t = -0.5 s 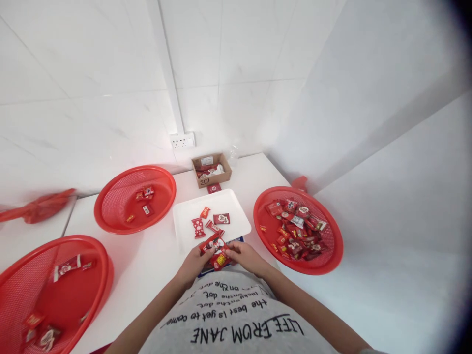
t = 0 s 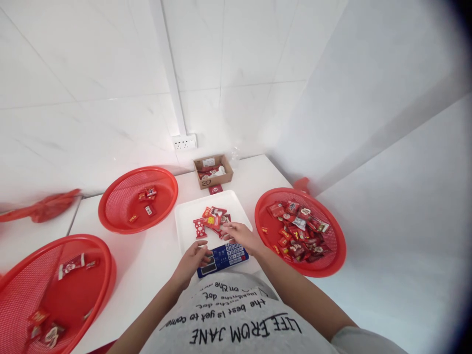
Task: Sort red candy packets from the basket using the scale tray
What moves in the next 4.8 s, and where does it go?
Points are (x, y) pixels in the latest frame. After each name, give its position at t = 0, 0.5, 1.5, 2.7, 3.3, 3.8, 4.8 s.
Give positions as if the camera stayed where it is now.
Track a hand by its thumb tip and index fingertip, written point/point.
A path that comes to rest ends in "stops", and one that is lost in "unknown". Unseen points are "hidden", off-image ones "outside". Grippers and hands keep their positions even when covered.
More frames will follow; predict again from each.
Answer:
red and yellow LOVE candy packet: (214, 221) (210, 220) (219, 225) (211, 228) (217, 218) (219, 224) (224, 230)
bunch of small red candy packets: (212, 218) (212, 218) (213, 215) (209, 206) (208, 217) stops
left hand: (207, 245)/(208, 243) (208, 248)/(210, 238) (216, 217)/(210, 206) (217, 226)/(213, 211) (217, 220)/(214, 207) (220, 223)/(218, 211) (222, 230)/(218, 213)
right hand: (225, 226)/(223, 226) (263, 241)/(265, 230) (261, 243)/(265, 234) stops

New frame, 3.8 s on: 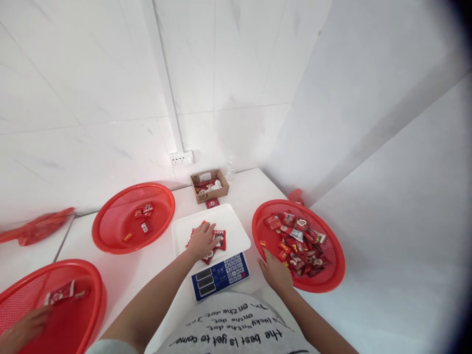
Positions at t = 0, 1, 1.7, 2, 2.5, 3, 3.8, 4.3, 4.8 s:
red and yellow LOVE candy packet: (217, 239) (222, 245) (220, 247) (221, 249) (213, 255) (214, 255) (209, 253) (208, 254) (200, 238)
bunch of small red candy packets: (206, 237) (206, 235) (207, 231) (207, 233) (204, 232) (199, 235) (206, 229) stops
left hand: (218, 238)/(215, 225) (220, 246)/(216, 228) (220, 247)/(217, 231) (224, 241)/(219, 227) (220, 244)/(219, 228) (224, 246)/(222, 235) (216, 250)/(216, 230) (223, 240)/(221, 228) (206, 239)/(203, 228)

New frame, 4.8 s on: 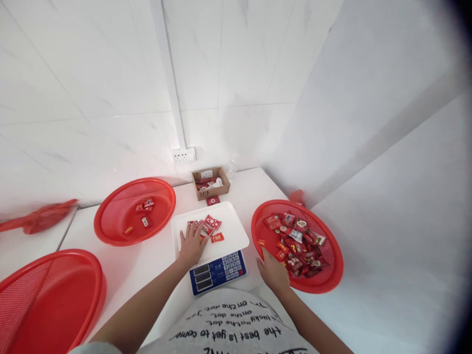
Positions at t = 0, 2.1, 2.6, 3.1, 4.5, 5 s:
red plastic mesh basket: (134, 211) (134, 211) (134, 211) (134, 211) (131, 228) (114, 250)
red plastic mesh basket: (47, 304) (47, 304) (47, 304) (47, 304) (47, 304) (59, 265)

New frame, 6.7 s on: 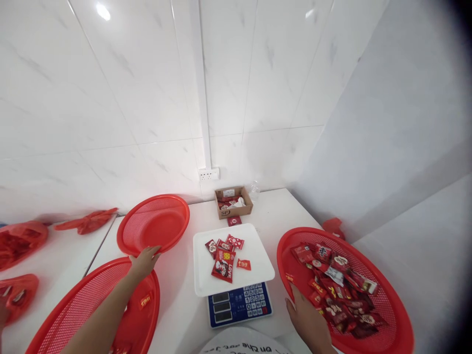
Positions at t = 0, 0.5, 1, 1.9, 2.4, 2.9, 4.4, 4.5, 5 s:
red and yellow LOVE candy packet: (223, 265) (223, 265) (226, 267) (230, 270) (228, 276) (193, 247) (166, 224) stops
bunch of small red candy packets: (225, 244) (225, 244) (225, 244) (225, 244) (225, 244) (225, 244) (224, 258) (224, 260) (180, 248)
left hand: (159, 251)/(160, 247) (202, 272)/(201, 258) (225, 279)/(219, 260) (229, 271)/(227, 262) (229, 265)/(230, 260) (190, 240)/(191, 237) (229, 247)/(228, 248) (228, 249)/(227, 254) (178, 239)/(179, 237)
right hand: (291, 297)/(291, 283) (275, 282)/(271, 267) (248, 277)/(237, 264) (239, 262)/(236, 264) (229, 262)/(223, 260) (229, 269)/(227, 264) (224, 254)/(221, 247) (222, 259)/(219, 251) (238, 287)/(238, 275)

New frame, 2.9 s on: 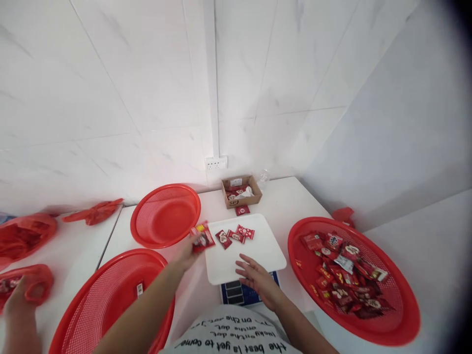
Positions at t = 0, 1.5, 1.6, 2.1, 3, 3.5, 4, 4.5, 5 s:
red and yellow LOVE candy packet: (202, 237) (172, 215) stops
bunch of small red candy packets: (235, 236) (234, 247) (234, 249) (189, 238) (171, 230) stops
left hand: (201, 232)/(202, 229) (241, 238)/(239, 239) (240, 241)/(238, 245) (189, 231)/(190, 229) (249, 264)/(247, 260) (257, 264)/(254, 260) (263, 262)/(260, 259) stops
right hand: (244, 261)/(239, 254) (235, 245)/(232, 238) (234, 250)/(230, 242) (253, 279)/(251, 265) unknown

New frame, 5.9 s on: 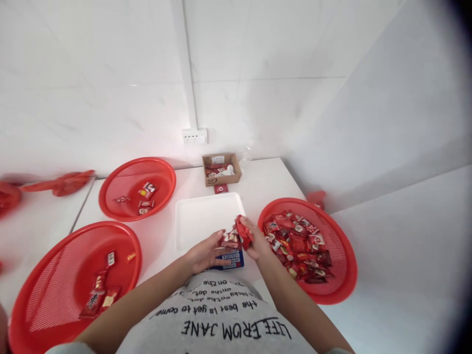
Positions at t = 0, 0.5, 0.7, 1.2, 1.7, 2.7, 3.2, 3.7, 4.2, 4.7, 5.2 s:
handful of red and gold candy packets: (238, 235) (215, 228) (215, 227) (209, 220) (208, 219) (209, 223) (206, 227) (207, 223) (209, 223) stops
red candy packets with white labels: (229, 239) (196, 234) (189, 233) (186, 243) (194, 255) (205, 231) (203, 234) (204, 233) (207, 232) (204, 234) (208, 231)
left hand: (222, 232)/(228, 233) (199, 227)/(198, 225) (191, 225)/(190, 223) (187, 238)/(187, 234) (199, 248)/(198, 245) (197, 231)/(199, 218) (200, 247)/(204, 228) (201, 251)/(207, 232) (203, 242)/(206, 224) (203, 242)/(205, 222) (211, 236)/(206, 214)
right hand: (242, 219)/(241, 220) (218, 217)/(218, 217) (219, 222)/(222, 216) (218, 229)/(219, 217) (204, 245)/(205, 241) (217, 243)/(215, 231) (205, 215)/(204, 205) (213, 215)/(213, 211) (223, 236)/(220, 225) (225, 237)/(222, 227) (242, 241)/(239, 233)

